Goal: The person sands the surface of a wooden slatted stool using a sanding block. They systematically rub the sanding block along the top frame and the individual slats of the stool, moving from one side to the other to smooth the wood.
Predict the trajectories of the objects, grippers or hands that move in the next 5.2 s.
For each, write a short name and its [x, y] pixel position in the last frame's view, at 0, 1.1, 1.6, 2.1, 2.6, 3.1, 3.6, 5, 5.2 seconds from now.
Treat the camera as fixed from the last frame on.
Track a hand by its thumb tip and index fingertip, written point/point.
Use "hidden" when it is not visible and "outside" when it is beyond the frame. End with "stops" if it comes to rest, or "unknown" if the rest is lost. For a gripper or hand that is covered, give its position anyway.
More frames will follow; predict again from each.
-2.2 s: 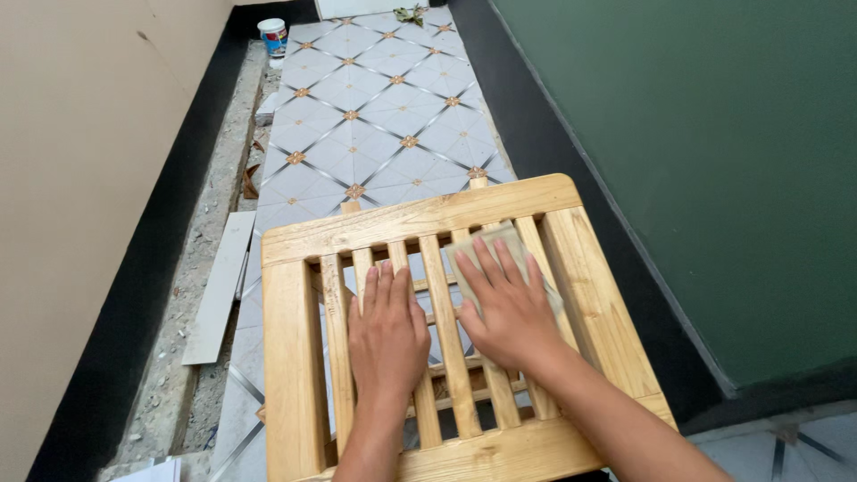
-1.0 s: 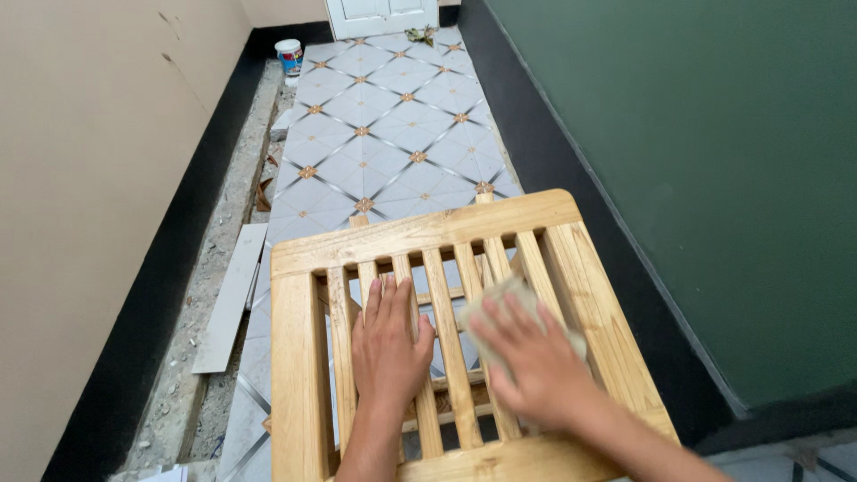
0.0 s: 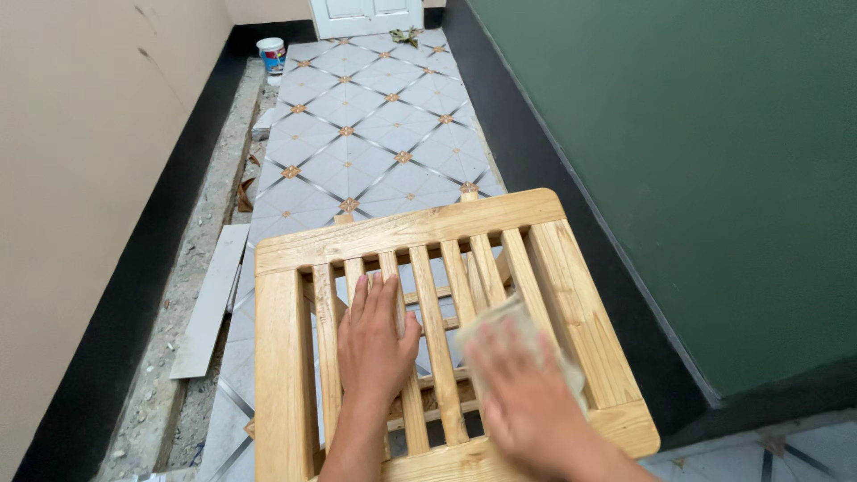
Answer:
folded beige sanding pad: [517, 359] [539, 390] [550, 393] [553, 400] [593, 375] [533, 389] [498, 420] [563, 351] [556, 262]
right hand: [493, 385]/[481, 328] [512, 434]/[494, 389] [517, 418]/[507, 372] [527, 435]/[515, 385] [554, 398]/[544, 353] [513, 417]/[499, 375] [487, 458]/[461, 426] [548, 367]/[527, 326] [525, 263]/[522, 228]

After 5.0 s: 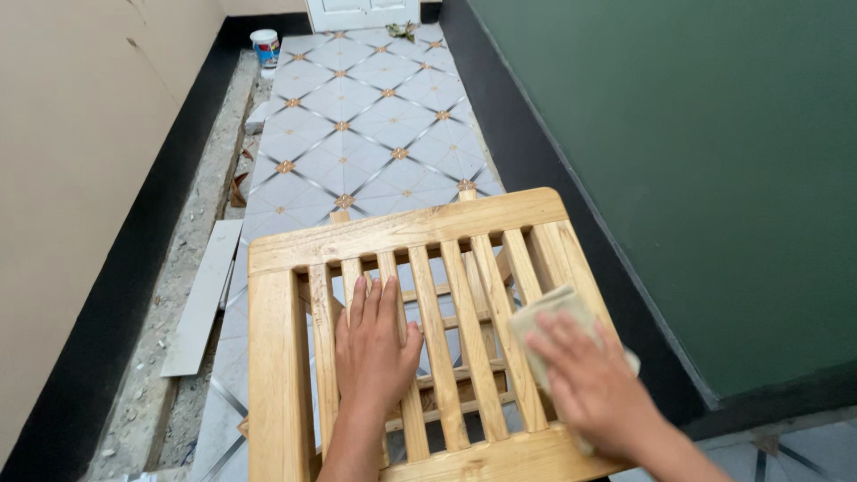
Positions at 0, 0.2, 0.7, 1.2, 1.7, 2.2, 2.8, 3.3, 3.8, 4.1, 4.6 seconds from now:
folded beige sanding pad: [570, 355] [564, 264] [409, 275] [410, 281] [384, 305] [361, 295] [431, 321] [406, 300] [384, 292] [351, 293] [384, 364]
left hand: [410, 325]/[388, 281] [410, 325]/[387, 280] [384, 306]/[372, 273] [432, 287]/[404, 251] [419, 311]/[377, 264] [412, 293]/[368, 254] [467, 320]/[444, 263] [441, 314]/[420, 262] [419, 290]/[398, 242] [387, 294]/[360, 251] [413, 364]/[390, 308]
right hand: [556, 371]/[534, 329] [533, 264]/[530, 230] [377, 293]/[362, 250] [517, 259]/[508, 240] [515, 258]/[509, 233] [504, 265]/[509, 223] [498, 266]/[508, 227] stops

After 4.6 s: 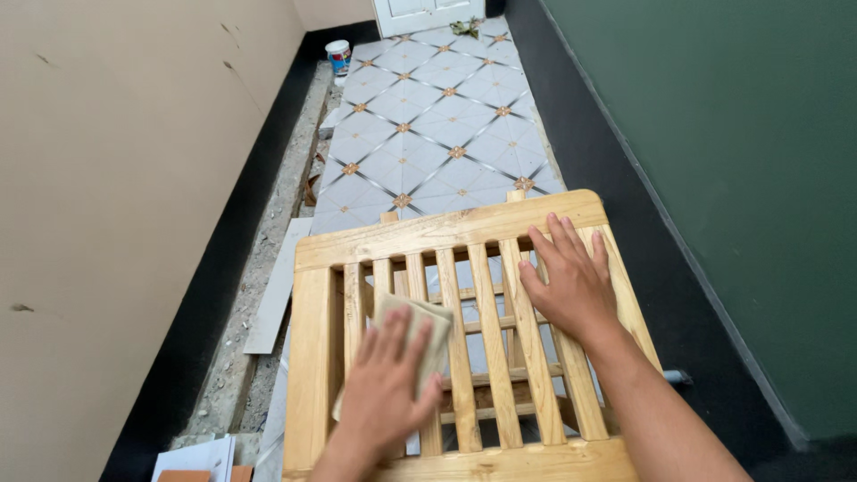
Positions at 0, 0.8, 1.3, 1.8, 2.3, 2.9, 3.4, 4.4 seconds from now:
folded beige sanding pad: [399, 357] [393, 374] [327, 387] [337, 414] [327, 424] [406, 442] [346, 444] [407, 437]
left hand: [428, 359]/[407, 304] [443, 384]/[419, 323] [372, 388]/[322, 348] [376, 424]/[318, 381] [372, 436]/[332, 390] [445, 469]/[415, 420] [396, 458]/[346, 413] [459, 457]/[408, 404]

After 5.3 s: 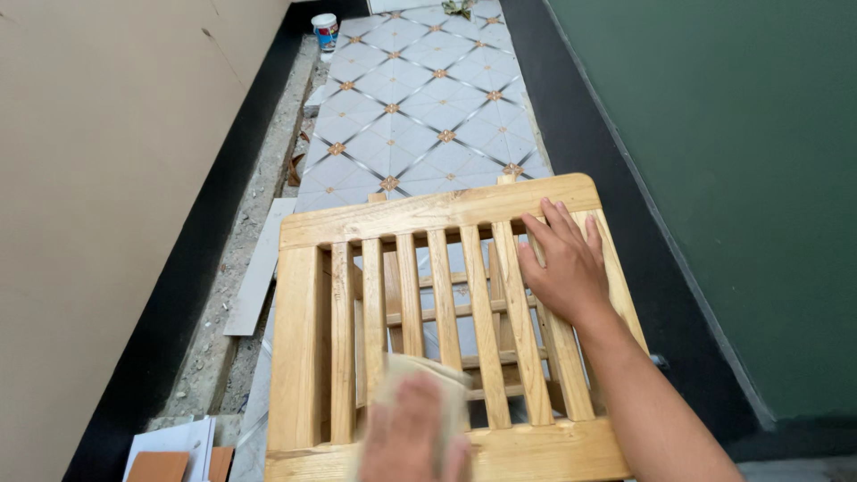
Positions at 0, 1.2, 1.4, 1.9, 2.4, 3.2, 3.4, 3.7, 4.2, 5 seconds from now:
folded beige sanding pad: [415, 415] [391, 415] [409, 417] [364, 414] [434, 425] [387, 395] [425, 411] [439, 408] [419, 411] [361, 390]
left hand: [463, 438]/[429, 381] [436, 426]/[407, 377] [459, 438]/[433, 385] [413, 408]/[364, 372] [476, 455]/[451, 394] [438, 414]/[411, 357] [450, 428]/[431, 370] [456, 427]/[446, 379] [459, 453]/[447, 397] [403, 383]/[366, 339]
right hand: [524, 248]/[525, 218] [522, 247]/[522, 220] [525, 249]/[524, 222] [522, 247]/[521, 221] [519, 248]/[517, 221] [506, 260]/[517, 232] stops

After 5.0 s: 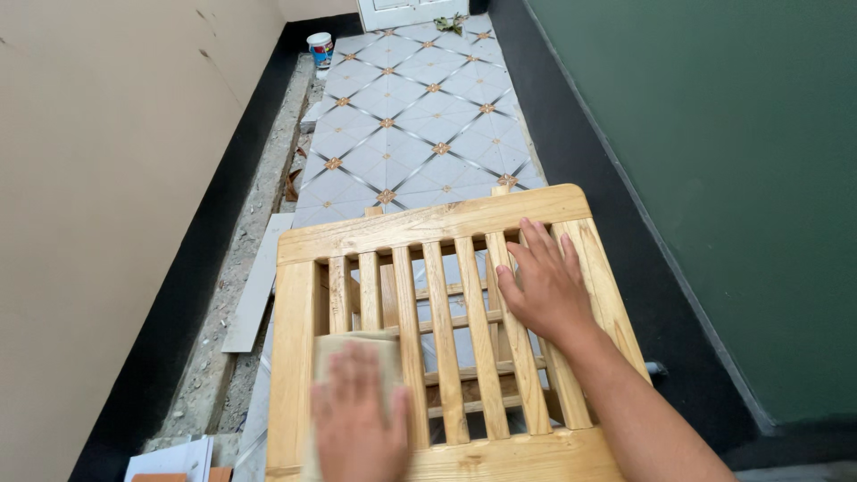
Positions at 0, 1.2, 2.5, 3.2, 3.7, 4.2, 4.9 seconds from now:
folded beige sanding pad: [359, 398] [322, 377] [387, 371] [334, 362] [374, 361] [371, 316] [314, 262]
left hand: [400, 391]/[364, 347] [365, 351]/[326, 318] [428, 365]/[399, 314] [378, 345]/[336, 303] [422, 363]/[396, 313] [414, 314]/[390, 268] [352, 248]/[325, 217]

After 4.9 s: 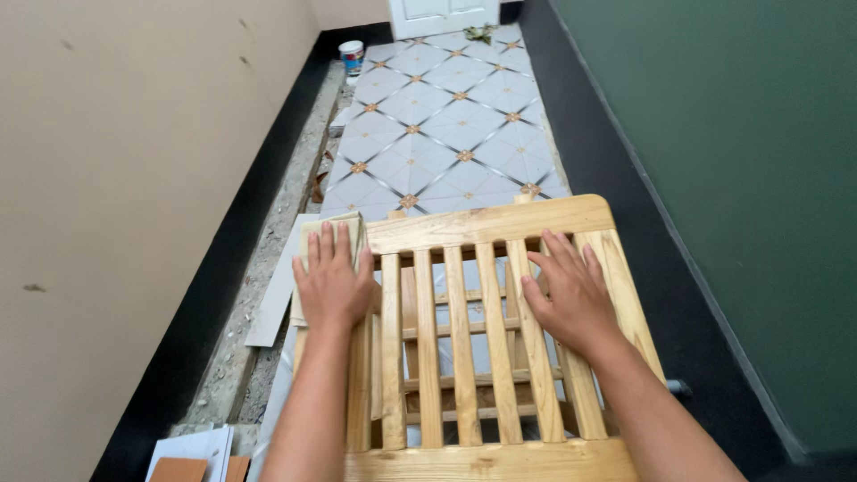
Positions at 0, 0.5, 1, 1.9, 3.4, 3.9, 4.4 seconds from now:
folded beige sanding pad: [329, 264] [312, 411] [329, 405] [362, 309] [418, 268] [456, 399] [464, 374]
left hand: [367, 251]/[341, 220] [348, 412]/[323, 367] [371, 401]/[343, 357] [403, 304]/[379, 262] [461, 268]/[440, 227] [505, 420]/[486, 361] [509, 394]/[495, 335]

